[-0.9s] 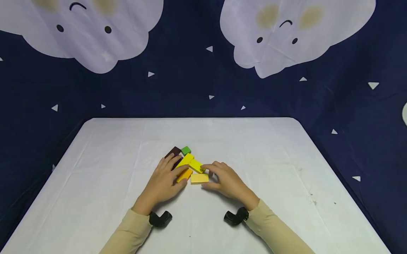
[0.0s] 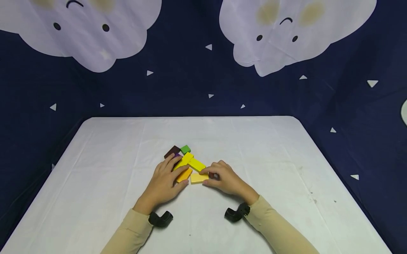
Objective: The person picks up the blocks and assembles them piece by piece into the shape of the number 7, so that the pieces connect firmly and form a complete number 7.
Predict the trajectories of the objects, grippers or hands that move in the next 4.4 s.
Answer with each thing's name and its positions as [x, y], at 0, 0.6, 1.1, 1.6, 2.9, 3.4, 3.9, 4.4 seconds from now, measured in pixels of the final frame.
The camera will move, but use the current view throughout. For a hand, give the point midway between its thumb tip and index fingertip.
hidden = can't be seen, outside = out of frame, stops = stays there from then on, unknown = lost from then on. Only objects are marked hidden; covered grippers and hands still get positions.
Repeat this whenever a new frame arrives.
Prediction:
pale yellow block: [200, 179] [207, 182] [206, 182] [206, 182] [212, 179] [225, 181] [228, 186] [227, 186]
left hand: [189, 174] [189, 177] [189, 179] [190, 181] stops
right hand: [202, 180] [208, 180] [203, 186] [202, 186] [210, 180] [222, 183] [225, 188] [225, 188]

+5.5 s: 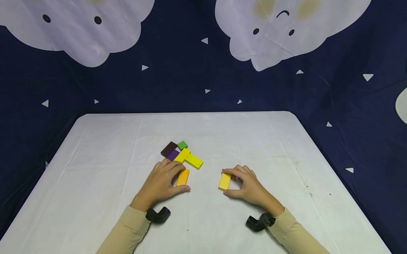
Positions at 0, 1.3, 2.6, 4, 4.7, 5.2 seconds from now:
orange block: [182, 177] [183, 178] [186, 178] [222, 156] [225, 160] [227, 163]
left hand: [188, 179] [188, 179] [188, 180] [225, 156] [226, 158] [228, 160]

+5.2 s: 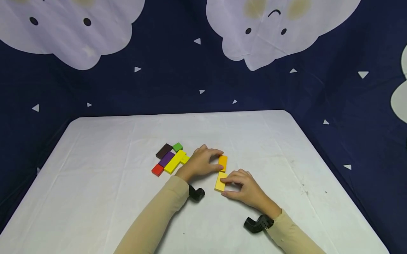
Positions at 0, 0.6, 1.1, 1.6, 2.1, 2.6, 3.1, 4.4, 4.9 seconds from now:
left hand: [224, 161] [225, 163] [225, 163] [225, 163] [224, 163] [224, 163] [220, 162] [212, 163] [198, 163]

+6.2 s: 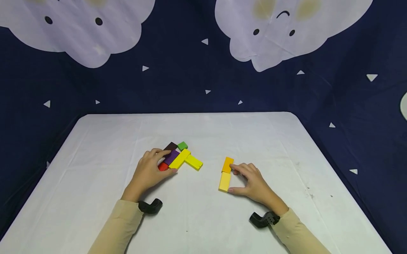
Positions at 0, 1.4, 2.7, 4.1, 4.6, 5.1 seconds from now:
short bright yellow block: [194, 162] [194, 162] [196, 165] [215, 154] [221, 150] [224, 149]
left hand: [174, 161] [195, 164] [198, 165] [214, 154] [220, 150] [224, 148]

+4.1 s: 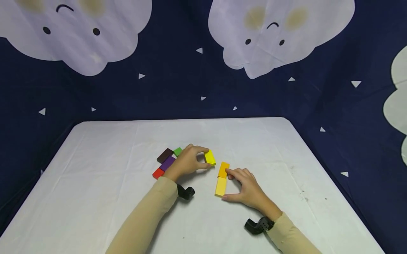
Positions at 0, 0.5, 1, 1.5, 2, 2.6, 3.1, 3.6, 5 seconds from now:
short bright yellow block: [210, 157] [215, 154] [219, 152] [220, 153] [221, 154] [223, 155] stops
left hand: [210, 159] [216, 155] [219, 153] [220, 154] [222, 154] [224, 155] stops

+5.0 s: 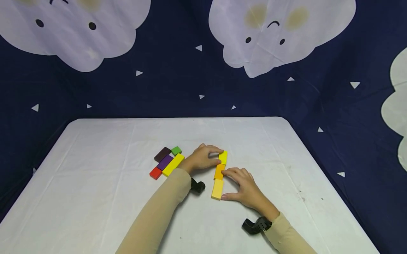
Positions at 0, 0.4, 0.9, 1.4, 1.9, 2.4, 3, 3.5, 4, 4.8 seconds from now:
left hand: [223, 157] [221, 160] [218, 173] [219, 190] [220, 198] stops
right hand: [221, 185] [224, 185] [227, 183] [230, 179] [232, 170] [225, 154] [206, 149] [189, 154] [182, 158] [184, 160]

